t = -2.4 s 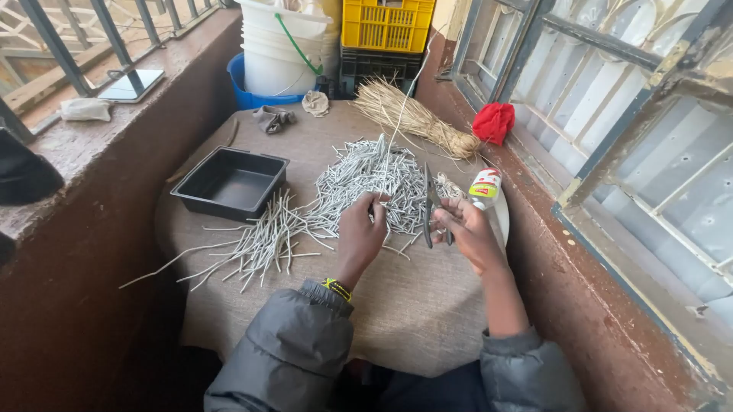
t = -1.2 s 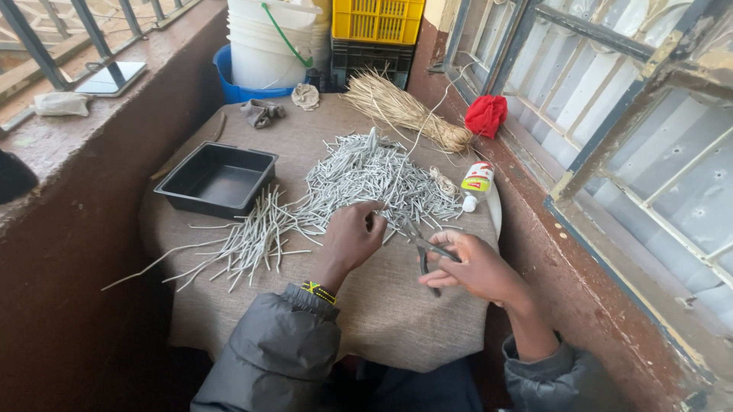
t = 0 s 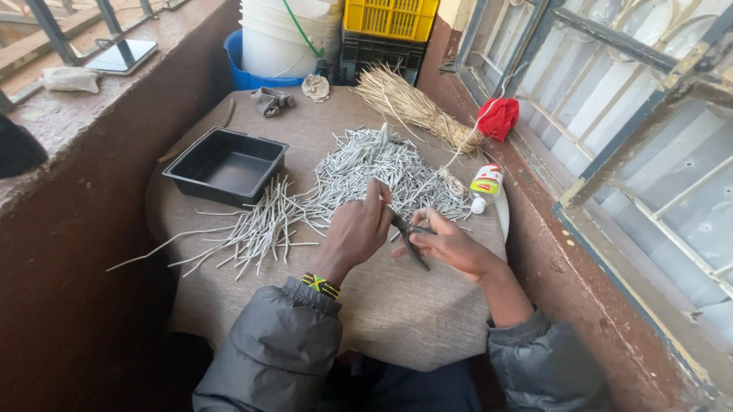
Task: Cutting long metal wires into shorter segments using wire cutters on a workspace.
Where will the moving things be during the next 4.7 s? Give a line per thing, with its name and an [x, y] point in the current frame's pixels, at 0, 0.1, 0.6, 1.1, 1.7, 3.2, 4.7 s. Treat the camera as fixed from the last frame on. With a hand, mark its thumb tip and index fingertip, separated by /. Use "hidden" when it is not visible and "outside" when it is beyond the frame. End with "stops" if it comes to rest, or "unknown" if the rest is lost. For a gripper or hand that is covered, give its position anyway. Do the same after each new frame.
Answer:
dark metal cutting pliers: [404, 230] [401, 228] [368, 213] [372, 217] [380, 219] [382, 224] [397, 227]
long grey metal wire: [456, 154] [452, 157] [416, 149] [417, 136] [412, 146] [423, 145] [417, 159]
left hand: [388, 210]/[386, 201] [381, 205]/[381, 195] [345, 202]/[344, 201] [366, 218]/[364, 234] [361, 217]/[365, 249] [368, 226]/[371, 255] [363, 220]/[370, 247]
right hand: [409, 236]/[409, 222] [407, 237]/[405, 219] [366, 215]/[361, 231] [370, 217]/[373, 239] [373, 224]/[384, 244] [370, 242]/[388, 265] [385, 237]/[384, 254]

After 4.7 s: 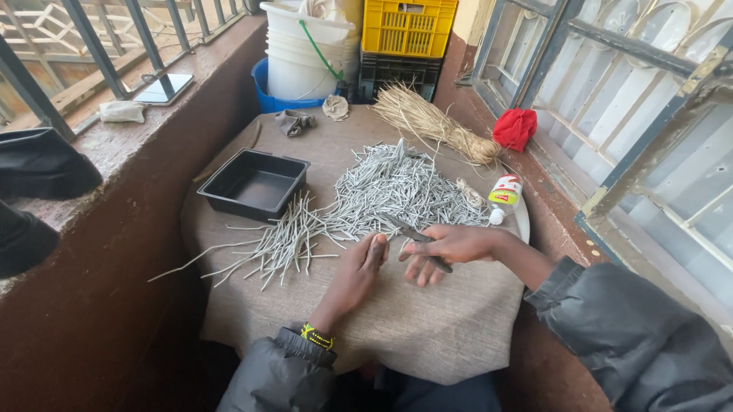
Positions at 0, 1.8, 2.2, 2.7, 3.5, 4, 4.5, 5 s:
dark metal cutting pliers: [412, 237] [472, 229] [470, 232] [468, 233] [446, 200] [462, 234] [449, 235] [428, 216]
long grey metal wire: [433, 166] [433, 166] [433, 166] [431, 168] [431, 154] [434, 167] [436, 177] [442, 179]
right hand: [400, 246]/[400, 264] [458, 226]/[435, 239] [457, 226]/[435, 237] [456, 224]/[432, 232] [432, 193]/[411, 205] [445, 254]/[423, 233] [447, 253]/[452, 256] [425, 225]/[426, 223]

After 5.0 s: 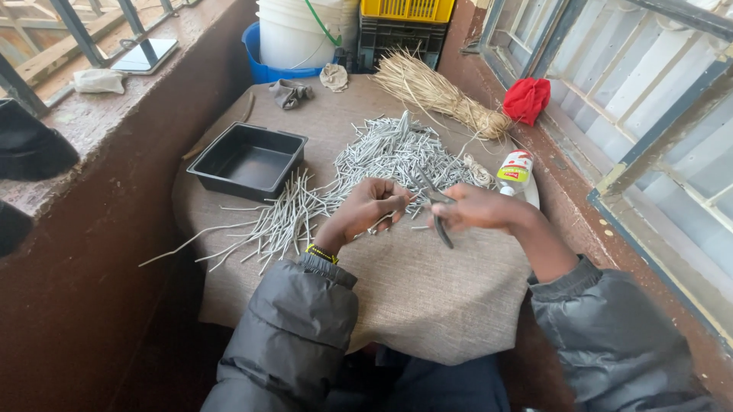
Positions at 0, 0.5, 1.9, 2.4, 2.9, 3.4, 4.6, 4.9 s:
dark metal cutting pliers: [435, 199] [431, 197] [423, 202] [421, 203] [421, 201] [426, 201] [419, 192] [429, 201]
long grey metal wire: [455, 160] [452, 157] [457, 160] [446, 149] [452, 145] [453, 150] stops
left hand: [406, 201]/[409, 201] [412, 196]/[411, 203] [412, 189]/[412, 222] [414, 199]/[395, 223] [416, 189]/[399, 218] [417, 194]/[395, 218] [410, 183]/[383, 216] [415, 192]/[395, 217]
right hand: [433, 209]/[432, 206] [422, 199]/[413, 205] [413, 221]/[424, 239] [408, 218]/[425, 232] [417, 219]/[434, 236] [413, 212]/[416, 231] [413, 209]/[430, 235] [428, 212]/[423, 224]

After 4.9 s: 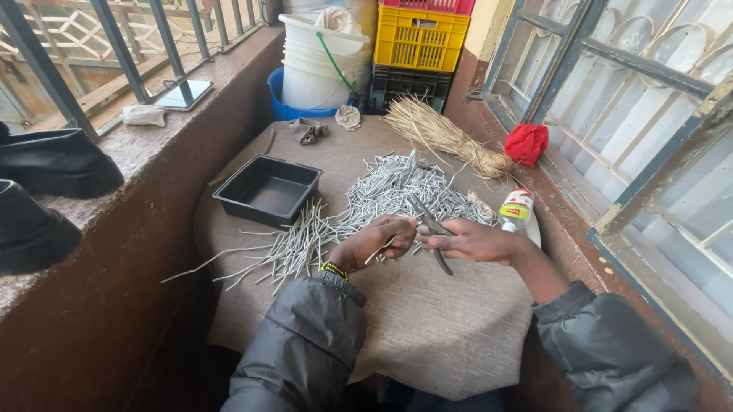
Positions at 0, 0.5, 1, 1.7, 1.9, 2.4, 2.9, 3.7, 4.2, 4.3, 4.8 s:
dark metal cutting pliers: [431, 225] [431, 221] [440, 202] [438, 220] [446, 218] [444, 218] [472, 213] [447, 221] [436, 234] [438, 230] [447, 224]
short grey wire segment: [379, 250] [384, 246] [394, 238] [405, 228] [408, 225] hidden hidden hidden hidden hidden hidden
left hand: [418, 216]/[399, 238] [416, 213]/[410, 241] [416, 236]/[412, 247] [422, 224]/[423, 224] [424, 219]/[426, 218] [414, 217]/[416, 215] [417, 229]/[413, 229] [407, 210]/[415, 210] [389, 200]/[399, 202] [392, 201]/[401, 205] [392, 205]/[399, 208]
right hand: [429, 235]/[425, 247] [427, 232]/[424, 243] [432, 204]/[415, 209] [437, 217]/[421, 222] [440, 216]/[423, 222] [437, 217]/[418, 223] [468, 209]/[445, 215] [437, 223]/[420, 217] [431, 242]/[414, 232] [434, 240]/[419, 230] [444, 236]/[437, 237]

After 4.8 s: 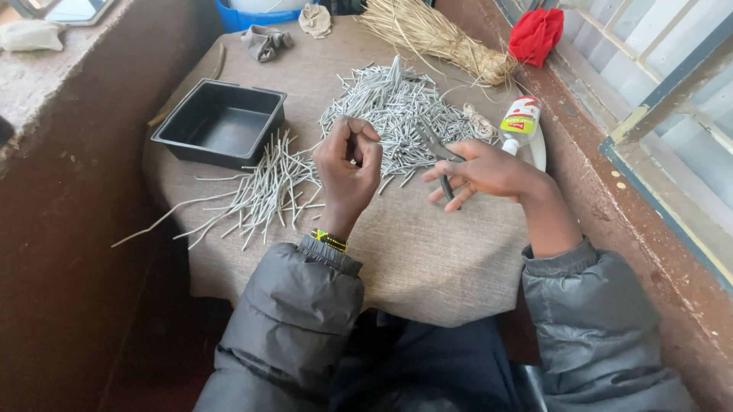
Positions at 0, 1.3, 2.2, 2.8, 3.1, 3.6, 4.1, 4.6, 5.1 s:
dark metal cutting pliers: [439, 152] [431, 157] [415, 139] [419, 148] [421, 151] [416, 152] [419, 149] [425, 153] [412, 145]
long grey metal wire: [439, 97] [449, 98] [439, 85] [454, 100] [459, 107] [464, 105] [468, 104] [472, 106] [457, 102]
left hand: [367, 137]/[376, 141] [396, 143]/[384, 175] [396, 149]/[383, 174] [400, 152]/[386, 176] [397, 148]/[385, 177] [398, 150]/[386, 179] [397, 148]/[385, 178] [399, 148]/[384, 180] [380, 139]/[372, 175]
right hand: [435, 167]/[427, 168] [420, 163]/[414, 172] [397, 150]/[402, 162] [400, 155]/[398, 173] [403, 159]/[398, 172] [397, 161]/[401, 177] [403, 156]/[403, 174] [413, 166]/[398, 169] [399, 152]/[410, 172]

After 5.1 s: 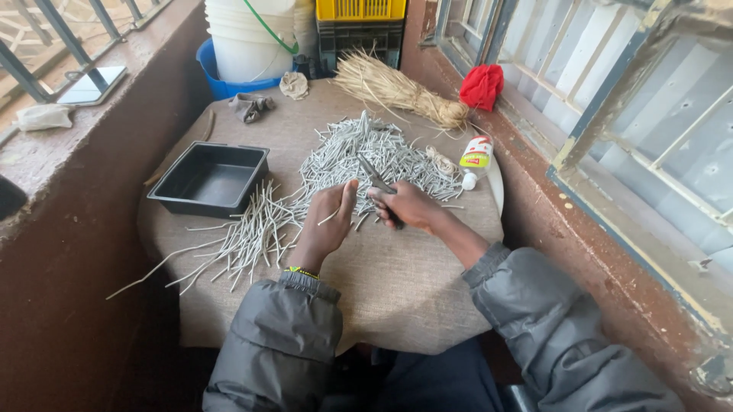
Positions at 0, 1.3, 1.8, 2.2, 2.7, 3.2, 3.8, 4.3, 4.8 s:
short grey wire segment: [329, 217] [328, 209] [320, 207] [321, 209] [324, 208] [323, 214] [304, 196] [301, 197] [310, 202]
left hand: [348, 181]/[345, 213] [348, 173]/[349, 209] [339, 169]/[350, 210] [339, 170]/[347, 212] [340, 171]/[349, 212] [341, 173]/[348, 214] [329, 165]/[330, 206] [326, 164]/[329, 207] [321, 166]/[320, 193]
right hand: [368, 191]/[380, 208] [359, 195]/[367, 211] [353, 198]/[368, 215] [365, 194]/[375, 213] [355, 200]/[362, 210] [362, 189]/[372, 210] [359, 194]/[345, 207] [364, 187]/[353, 186] [367, 190]/[355, 197]

